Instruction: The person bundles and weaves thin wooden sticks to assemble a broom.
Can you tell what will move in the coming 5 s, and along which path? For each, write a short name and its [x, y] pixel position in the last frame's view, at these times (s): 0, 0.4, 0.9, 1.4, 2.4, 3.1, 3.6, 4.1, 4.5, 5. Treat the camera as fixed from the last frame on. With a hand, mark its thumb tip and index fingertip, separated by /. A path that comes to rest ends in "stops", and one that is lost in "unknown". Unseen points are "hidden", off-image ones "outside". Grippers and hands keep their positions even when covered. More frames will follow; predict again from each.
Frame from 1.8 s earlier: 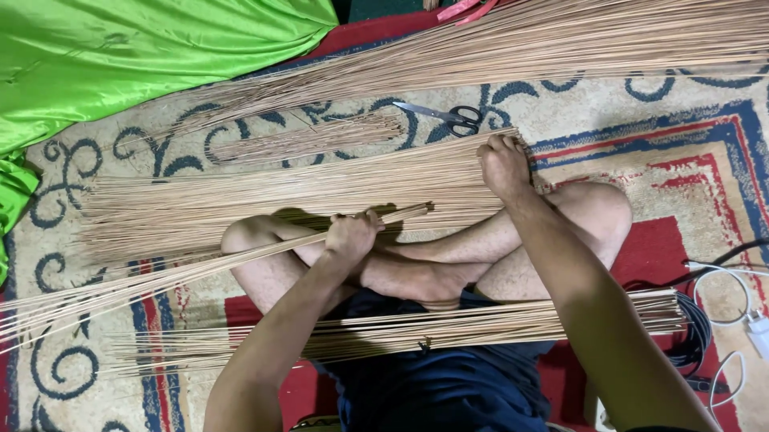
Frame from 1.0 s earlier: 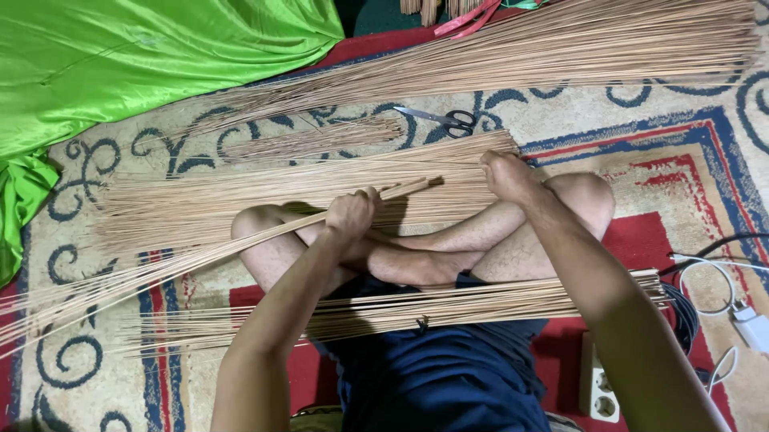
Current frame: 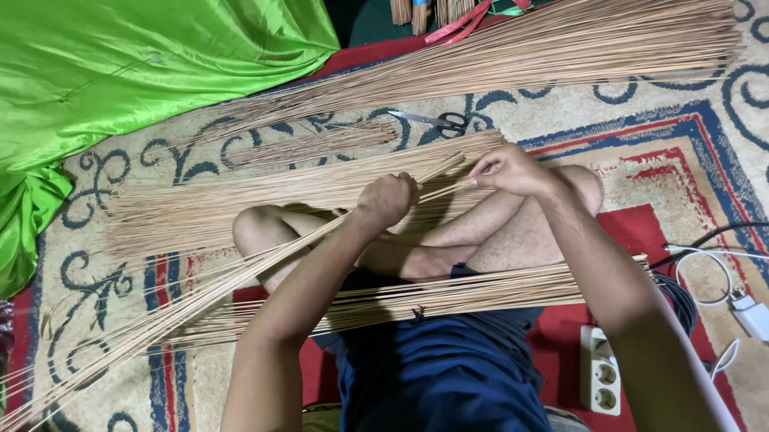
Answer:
loose bunch of long thin wooden sticks: [262, 264] [266, 271] [270, 254] [272, 250] [270, 247] [255, 219] [256, 220] [255, 224] [253, 232] [245, 240]
left hand: [417, 190]/[401, 192] [419, 191]/[403, 197] [420, 188]/[407, 193] [429, 179]/[414, 187] [423, 179]/[409, 194] [423, 191]/[404, 197] [423, 201]/[405, 206] [421, 202]/[405, 207] [419, 205]/[403, 209] [414, 207]/[398, 213]
right hand: [471, 184]/[468, 173] [474, 166]/[480, 148] [474, 156]/[485, 139] [466, 154]/[478, 141] [462, 157]/[474, 146] [516, 153]/[484, 141] [517, 158]/[476, 141] [516, 156]/[485, 135] [507, 159]/[477, 140] [500, 163]/[463, 144]

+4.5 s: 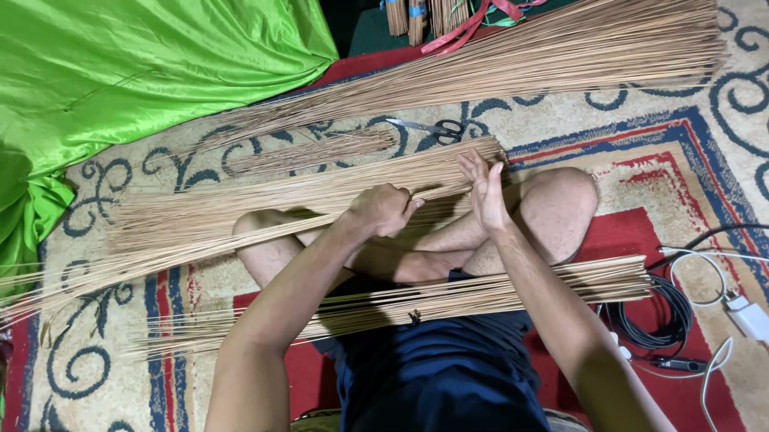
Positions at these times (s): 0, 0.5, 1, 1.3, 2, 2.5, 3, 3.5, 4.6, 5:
loose bunch of long thin wooden sticks: [255, 236] [247, 244] [252, 222] [254, 204] [257, 223] [262, 234] [239, 239] [241, 249] stops
left hand: [418, 208]/[402, 213] [412, 210]/[398, 217] [420, 215]/[404, 215] [409, 208]/[403, 204] [410, 209]/[404, 202] [407, 202]/[405, 202] [379, 198]/[375, 196] [369, 207]/[367, 207] stops
right hand: [503, 163]/[473, 144] [496, 166]/[459, 149] [446, 213]/[460, 149] [449, 216]/[453, 218] [444, 202]/[445, 196] [488, 140]/[441, 160] [461, 164]/[462, 162] [457, 188]/[455, 182] stops

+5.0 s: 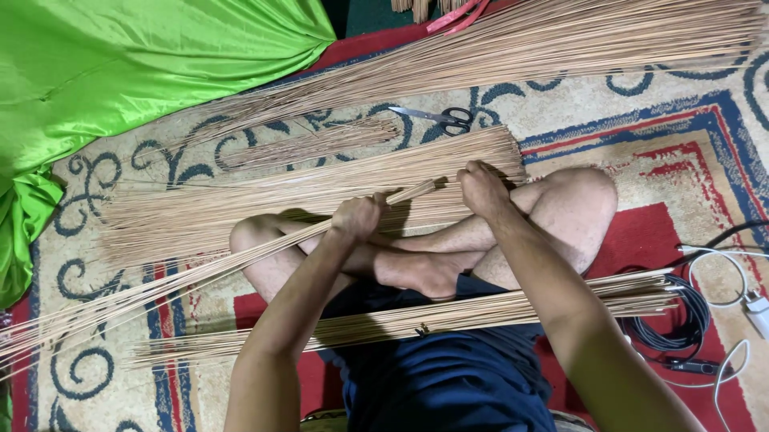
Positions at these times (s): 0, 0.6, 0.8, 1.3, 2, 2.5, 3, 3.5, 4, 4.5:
loose bunch of long thin wooden sticks: [240, 257] [258, 224] [270, 235] [271, 244] [274, 280] [292, 278] [298, 282] [271, 246] [263, 242] [256, 219]
left hand: [375, 208]/[372, 209] [413, 168]/[401, 163] [415, 176]/[405, 174] [428, 184]/[411, 177] [419, 192]/[407, 196] [433, 191]/[423, 205] [426, 197]/[414, 216] [421, 213]/[410, 207] [430, 217]/[415, 212] [419, 212]/[411, 205]
right hand: [464, 186]/[462, 182] [453, 179]/[448, 177] [450, 188]/[445, 184] [453, 193]/[448, 186] [473, 162]/[477, 150] [472, 152]/[481, 139] [463, 161]/[473, 148] [554, 136]/[499, 131] [538, 134]/[475, 135] [448, 227]/[442, 202]

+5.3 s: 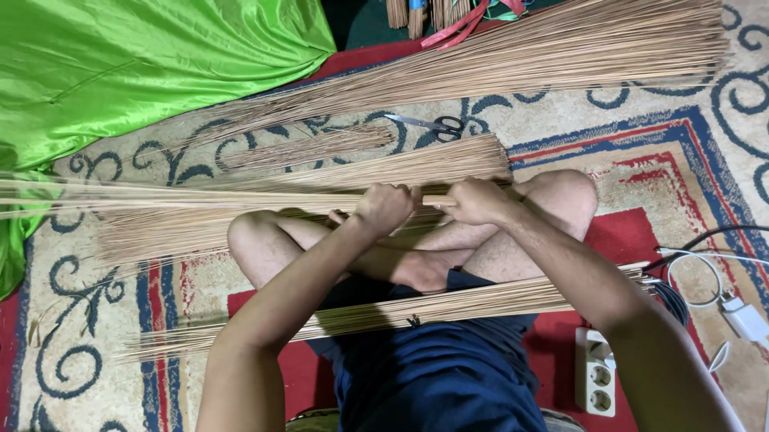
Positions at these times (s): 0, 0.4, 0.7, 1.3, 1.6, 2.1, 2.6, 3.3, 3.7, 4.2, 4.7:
loose bunch of long thin wooden sticks: [255, 199] [256, 226] [254, 198] [257, 225] [255, 209] [256, 222] [258, 244] [253, 229] [254, 225] [256, 244] [258, 236]
left hand: [406, 207]/[407, 202] [424, 207]/[411, 203] [402, 201]/[412, 193] [404, 209]/[403, 211] [408, 213]/[407, 211] [398, 205]/[404, 211] [420, 221]/[407, 230] [417, 218]/[403, 217] [407, 214]/[401, 212] [421, 213]/[405, 212] [405, 207]/[401, 204]
right hand: [445, 214]/[455, 218] [450, 194]/[455, 190] [432, 211]/[447, 220] [429, 213]/[446, 211] [430, 213]/[442, 216] [435, 223]/[449, 218] [434, 190]/[449, 192] [436, 209]/[447, 204] [437, 213]/[449, 208] [436, 196]/[444, 193] [498, 137]/[447, 150]

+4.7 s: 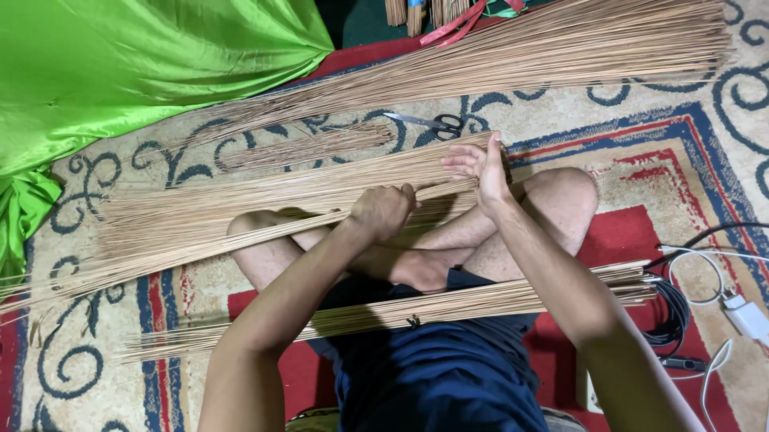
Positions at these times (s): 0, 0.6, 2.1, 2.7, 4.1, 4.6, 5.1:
loose bunch of long thin wooden sticks: [258, 235] [257, 243] [252, 224] [250, 210] [211, 263] [227, 265] [229, 263]
left hand: [406, 206]/[402, 202] [403, 213]/[404, 205] [421, 204]/[406, 209] [404, 206]/[402, 200] [339, 205]/[335, 203] [340, 213]/[340, 209] [342, 212]/[341, 209]
right hand: [500, 135]/[449, 148] [509, 137]/[442, 147] [445, 184]/[437, 167] [436, 206]/[447, 200] [472, 187]/[473, 178] [456, 165]/[453, 153] [450, 168]/[447, 163]

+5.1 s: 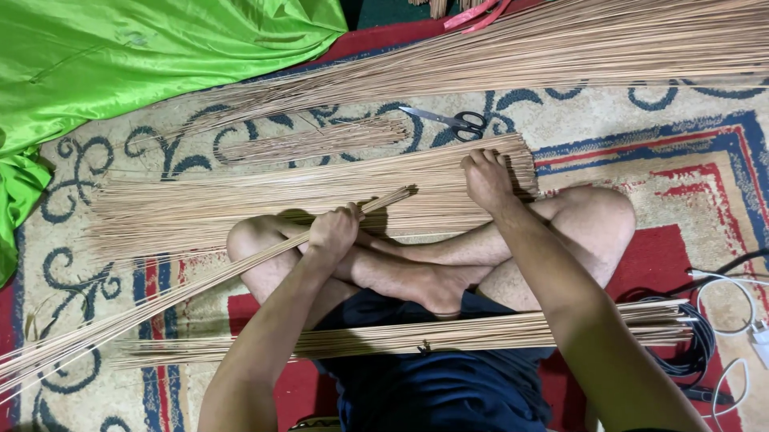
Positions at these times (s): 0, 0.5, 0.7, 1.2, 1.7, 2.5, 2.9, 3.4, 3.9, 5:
loose bunch of long thin wooden sticks: [228, 270] [226, 270] [225, 269] [262, 242] [260, 285] [330, 311] [333, 312] [258, 299] [256, 264] [258, 253]
left hand: [349, 218]/[348, 213] [357, 217]/[349, 213] [352, 214]/[349, 209] [407, 177]/[400, 176] [402, 196]/[385, 197] [425, 218]/[418, 232] [424, 216]/[419, 234] [432, 245]/[408, 252] [434, 240]/[410, 244] [436, 242]/[412, 242]
right hand: [468, 175]/[465, 168] [474, 178]/[471, 169] [477, 173]/[472, 165] [458, 196]/[454, 192] [469, 203]/[463, 200] [469, 171]/[475, 161] [464, 173]/[469, 162] [531, 147]/[479, 154] [504, 156]/[449, 171] [518, 153]/[445, 174]

